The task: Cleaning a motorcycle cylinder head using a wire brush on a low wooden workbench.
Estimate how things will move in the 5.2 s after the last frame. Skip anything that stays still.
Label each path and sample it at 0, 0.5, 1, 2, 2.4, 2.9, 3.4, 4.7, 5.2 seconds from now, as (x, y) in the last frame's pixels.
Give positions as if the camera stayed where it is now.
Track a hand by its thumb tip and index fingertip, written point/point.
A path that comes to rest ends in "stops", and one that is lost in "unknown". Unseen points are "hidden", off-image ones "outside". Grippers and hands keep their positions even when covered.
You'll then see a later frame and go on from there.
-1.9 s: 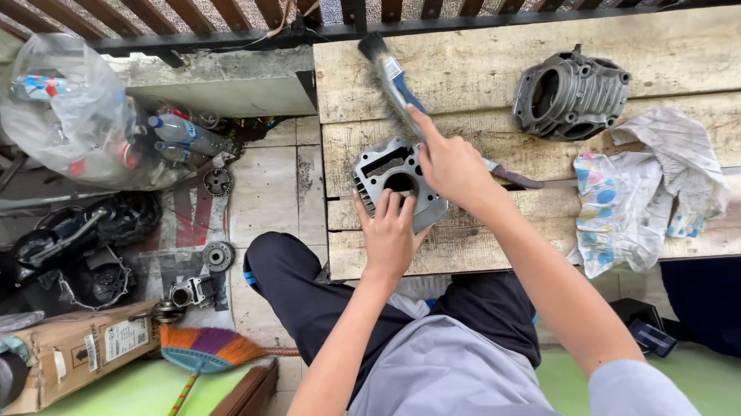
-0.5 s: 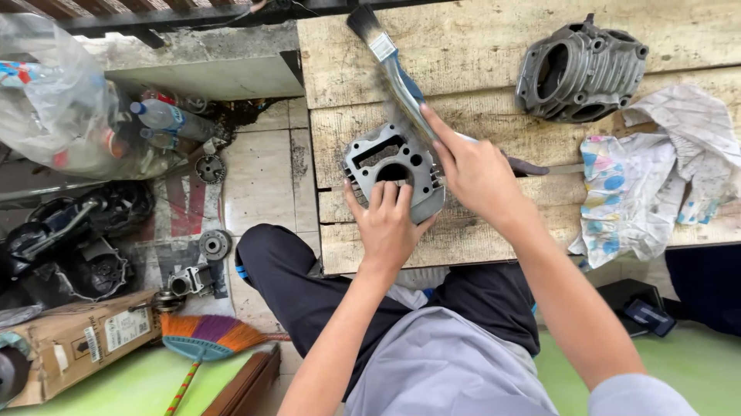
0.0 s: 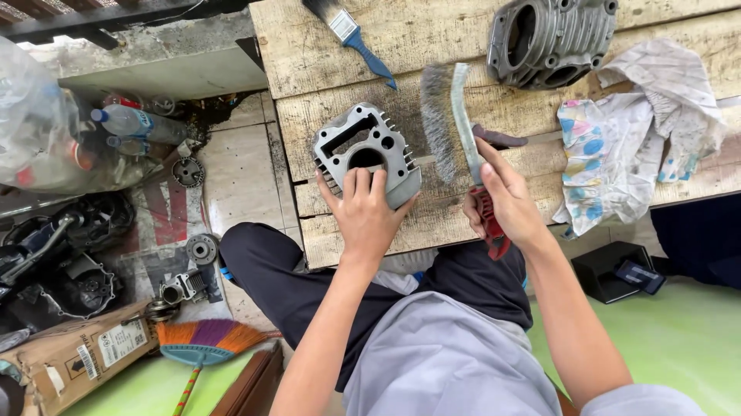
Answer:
wire brush with red handle: (468, 156) (460, 147) (461, 140) (424, 111) (531, 123) (510, 111) (441, 184) (420, 161) (433, 182)
right hand: (489, 165)/(471, 135) (479, 160)/(461, 148) (474, 151)/(459, 146) (451, 108)/(422, 124) (559, 211)/(509, 144) (534, 120)/(530, 99) (447, 205)/(453, 163) (433, 179)/(416, 139) (446, 203)/(431, 163)

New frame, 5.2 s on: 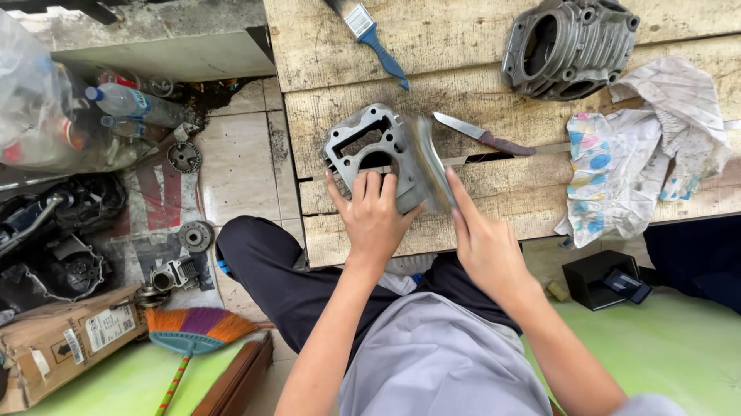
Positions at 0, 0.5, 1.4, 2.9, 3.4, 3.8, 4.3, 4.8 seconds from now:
wire brush with red handle: (445, 191) (437, 129) (433, 134) (389, 123) (433, 181) (396, 134) (400, 136) (450, 202)
right hand: (457, 212)/(443, 171) (444, 150)/(429, 114) (446, 155)/(429, 116) (405, 149)/(382, 107) (458, 209)/(435, 168) (418, 158)/(394, 119) (417, 159)/(396, 118) (468, 234)/(449, 194)

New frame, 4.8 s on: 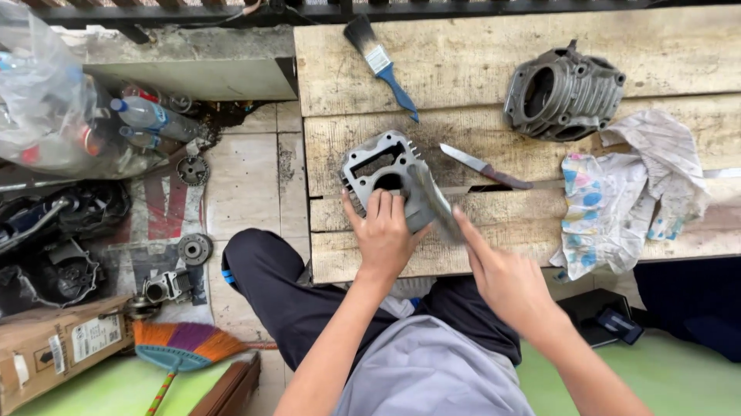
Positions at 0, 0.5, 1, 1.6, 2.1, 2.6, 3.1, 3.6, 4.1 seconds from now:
wire brush with red handle: (453, 222) (396, 135) (453, 219) (425, 175) (398, 148) (438, 200) (390, 125) (456, 219) (382, 133)
right hand: (469, 253)/(452, 214) (407, 160)/(390, 120) (468, 246)/(454, 207) (441, 198)/(425, 156) (408, 171)/(389, 133) (454, 225)/(436, 186) (403, 146)/(382, 109) (473, 242)/(454, 206) (401, 156)/(376, 119)

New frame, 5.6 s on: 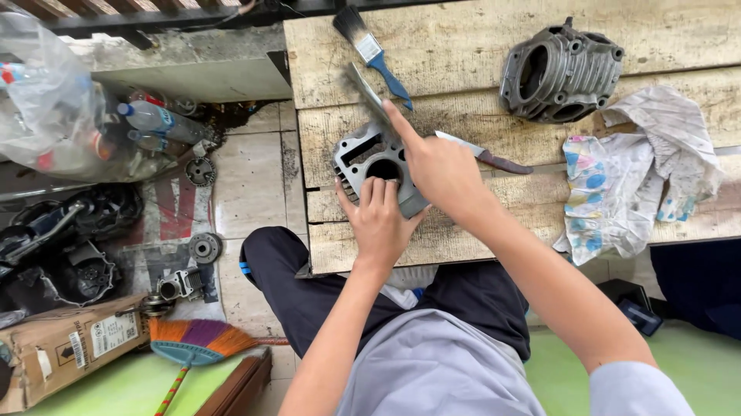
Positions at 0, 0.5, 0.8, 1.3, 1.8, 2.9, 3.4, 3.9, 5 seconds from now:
wire brush with red handle: (390, 120) (444, 199) (399, 144) (429, 185) (372, 110) (387, 127) (423, 171) (410, 168) (448, 199)
right hand: (410, 142)/(384, 105) (469, 223)/(445, 186) (421, 169)/(395, 130) (450, 209)/(429, 171) (386, 132)/(365, 94) (407, 151)/(386, 112) (444, 193)/(422, 155) (430, 194)/(409, 154) (467, 229)/(448, 188)

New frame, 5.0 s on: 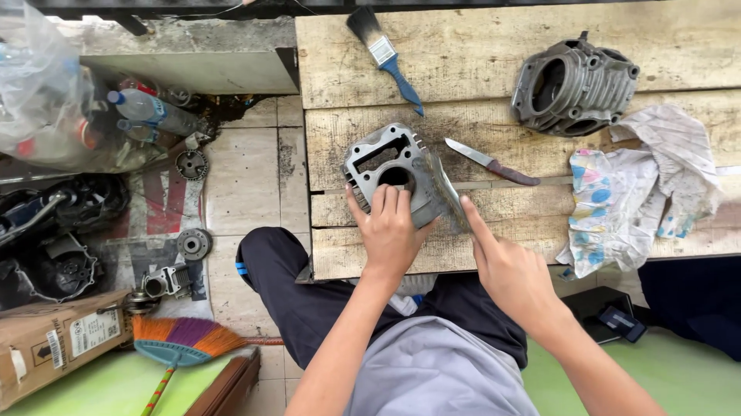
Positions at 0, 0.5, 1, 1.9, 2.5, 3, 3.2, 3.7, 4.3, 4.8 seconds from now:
wire brush with red handle: (461, 210) (404, 113) (462, 211) (443, 182) (396, 110) (466, 212) (438, 179) (420, 158) (422, 153) (444, 181)
right hand: (479, 242)/(462, 199) (419, 140)/(400, 99) (479, 240)/(463, 199) (463, 211)/(447, 168) (409, 140)/(391, 98) (481, 242)/(476, 199) (455, 206)/(439, 164) (441, 186)/(420, 144) (440, 176)/(421, 135) (462, 213)/(445, 171)

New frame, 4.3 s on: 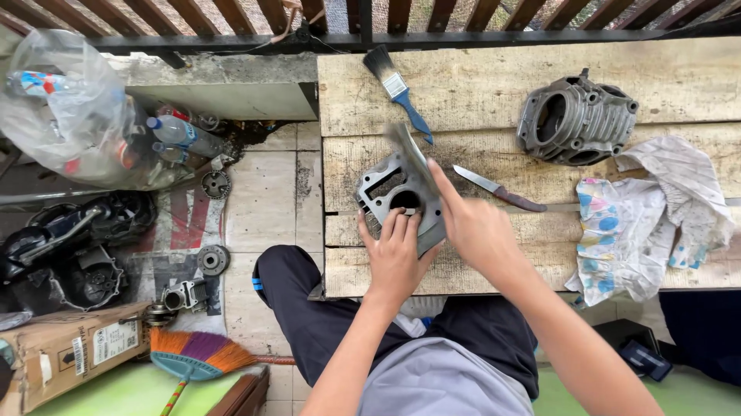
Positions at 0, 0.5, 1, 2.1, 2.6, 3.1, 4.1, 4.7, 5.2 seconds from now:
wire brush with red handle: (430, 177) (450, 203) (428, 161) (413, 141) (463, 228) (408, 145) (428, 152) (471, 227) (411, 159)
right hand: (446, 198)/(428, 160) (467, 234)/(452, 194) (445, 187)/(427, 149) (430, 167)/(411, 131) (480, 256)/(465, 218) (426, 172)/(406, 134) (444, 179)/(429, 143) (489, 255)/(470, 216) (434, 186)/(408, 148)

